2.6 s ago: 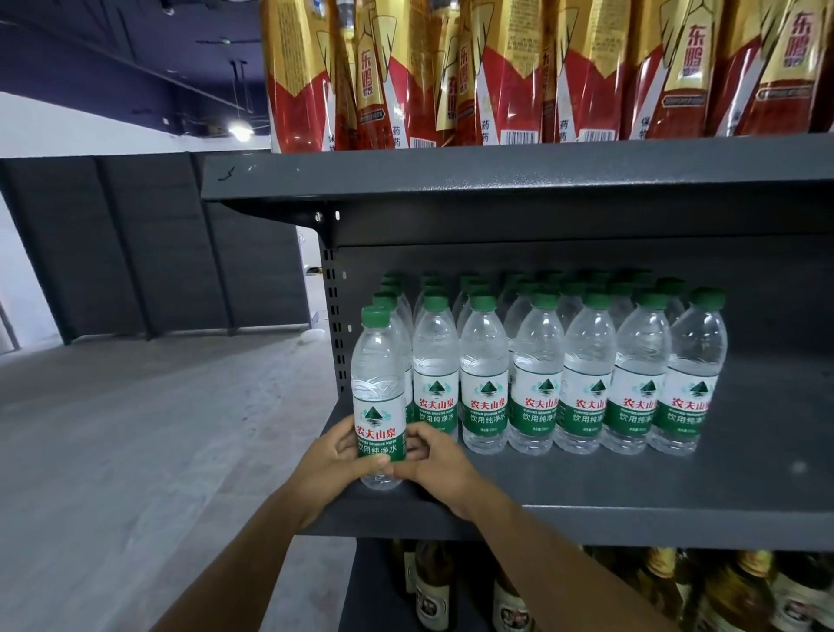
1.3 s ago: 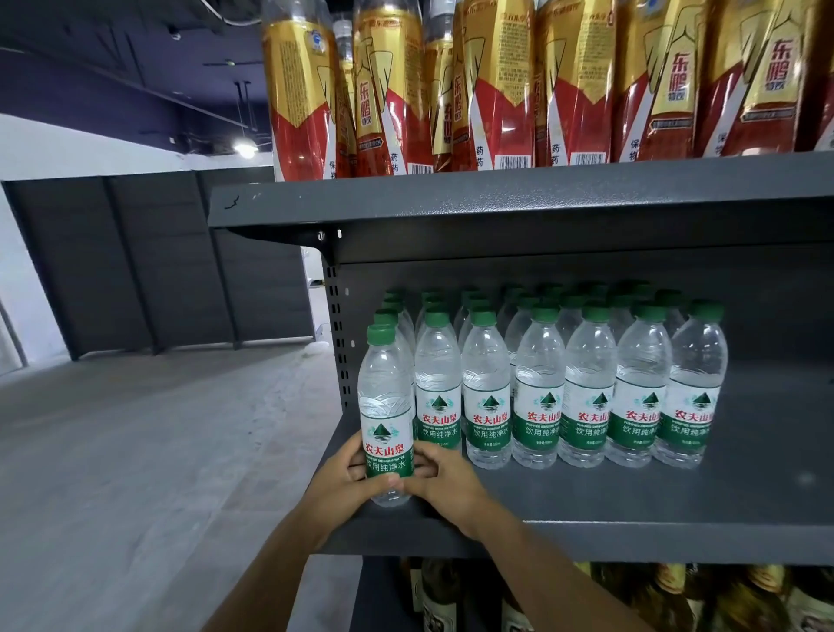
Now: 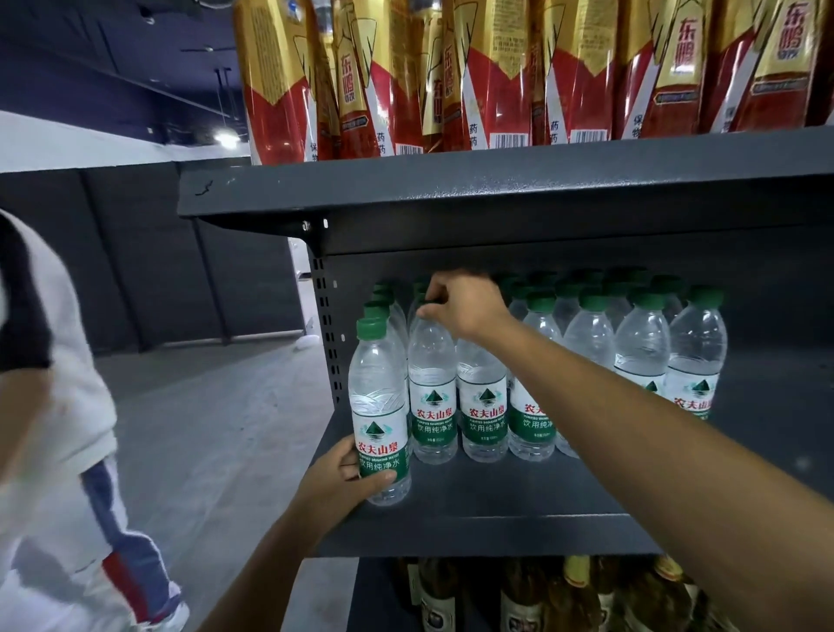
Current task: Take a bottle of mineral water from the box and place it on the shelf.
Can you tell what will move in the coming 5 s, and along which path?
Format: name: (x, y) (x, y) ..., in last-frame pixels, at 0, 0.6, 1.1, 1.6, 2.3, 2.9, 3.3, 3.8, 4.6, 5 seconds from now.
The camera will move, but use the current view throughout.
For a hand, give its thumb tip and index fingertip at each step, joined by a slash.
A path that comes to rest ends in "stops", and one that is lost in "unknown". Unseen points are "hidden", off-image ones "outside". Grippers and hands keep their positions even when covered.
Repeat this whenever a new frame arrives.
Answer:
left hand: (395, 474)/(378, 436) (395, 475)/(380, 435) (484, 461)/(478, 452) (495, 435)/(465, 445) (510, 437)/(486, 432) (519, 453)/(535, 401) (517, 454)/(535, 405) (577, 450)/(595, 403) (559, 449)/(564, 406) (567, 452)/(590, 403)
right hand: (416, 308)/(430, 303) (418, 311)/(430, 304) (488, 320)/(506, 306) (461, 341)/(495, 337) (486, 314)/(520, 315) (519, 334)/(563, 346) (523, 328)/(556, 346) (578, 336)/(603, 341) (583, 321)/(611, 326) (626, 316)/(660, 323)

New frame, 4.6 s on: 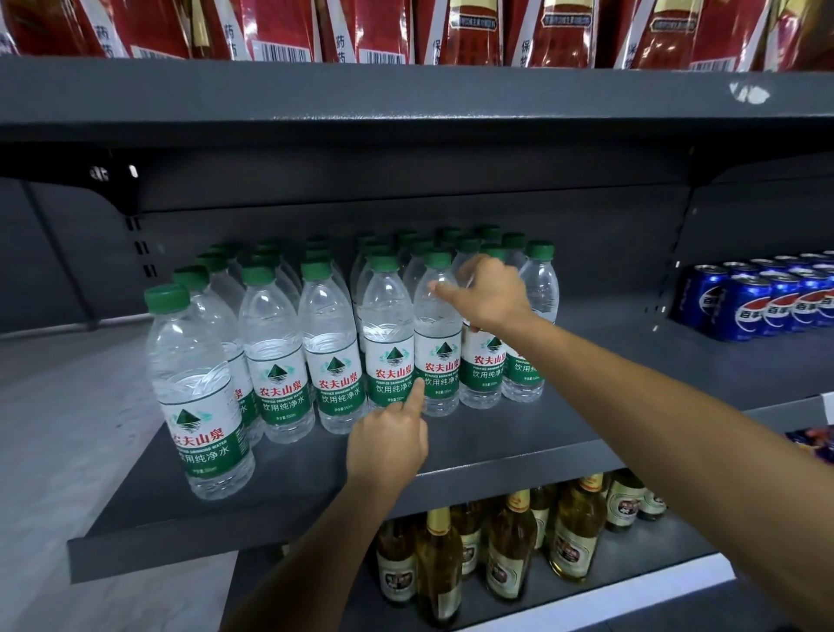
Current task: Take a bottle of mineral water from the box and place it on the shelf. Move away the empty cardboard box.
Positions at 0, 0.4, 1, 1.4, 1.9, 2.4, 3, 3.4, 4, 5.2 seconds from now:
left hand: (411, 412)/(418, 368) (420, 413)/(441, 363) (420, 413)/(440, 362) (420, 413)/(440, 364) (419, 413)/(439, 365) (421, 415)/(433, 388) (501, 492)/(522, 474) (511, 578)/(542, 566) outside outside
right hand: (429, 280)/(459, 284) (473, 274)/(503, 279) (470, 267)/(500, 277) (513, 280)/(547, 275) (511, 279)/(546, 274) (527, 332)/(561, 332) (577, 469)/(583, 481) (604, 588)/(608, 606) outside outside

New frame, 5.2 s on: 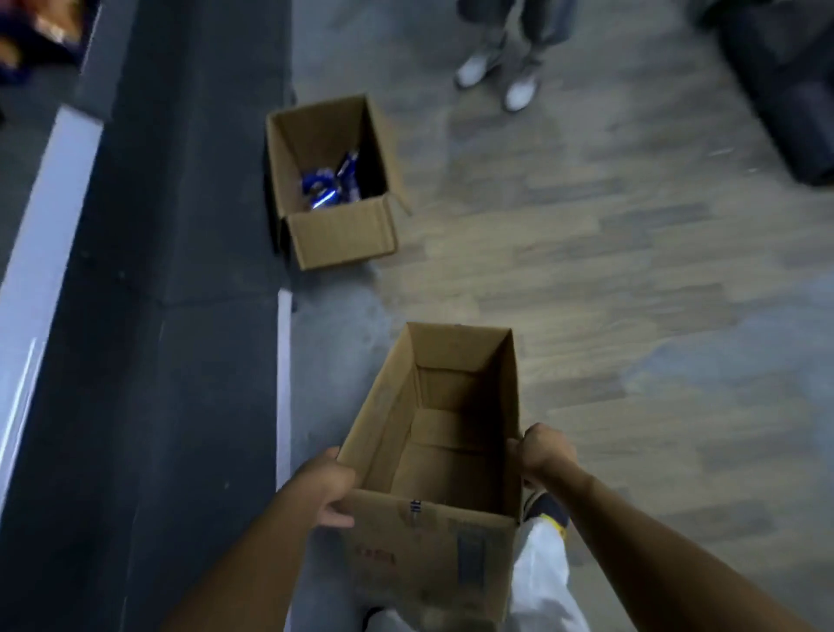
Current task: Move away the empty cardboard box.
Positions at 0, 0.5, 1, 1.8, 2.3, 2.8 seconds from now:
empty brown cardboard box: (437, 469) outside outside outside outside outside
left hand: (354, 476)/(357, 459) (746, 189)/(704, 205) outside outside outside outside
right hand: (507, 441)/(521, 455) outside outside outside outside outside

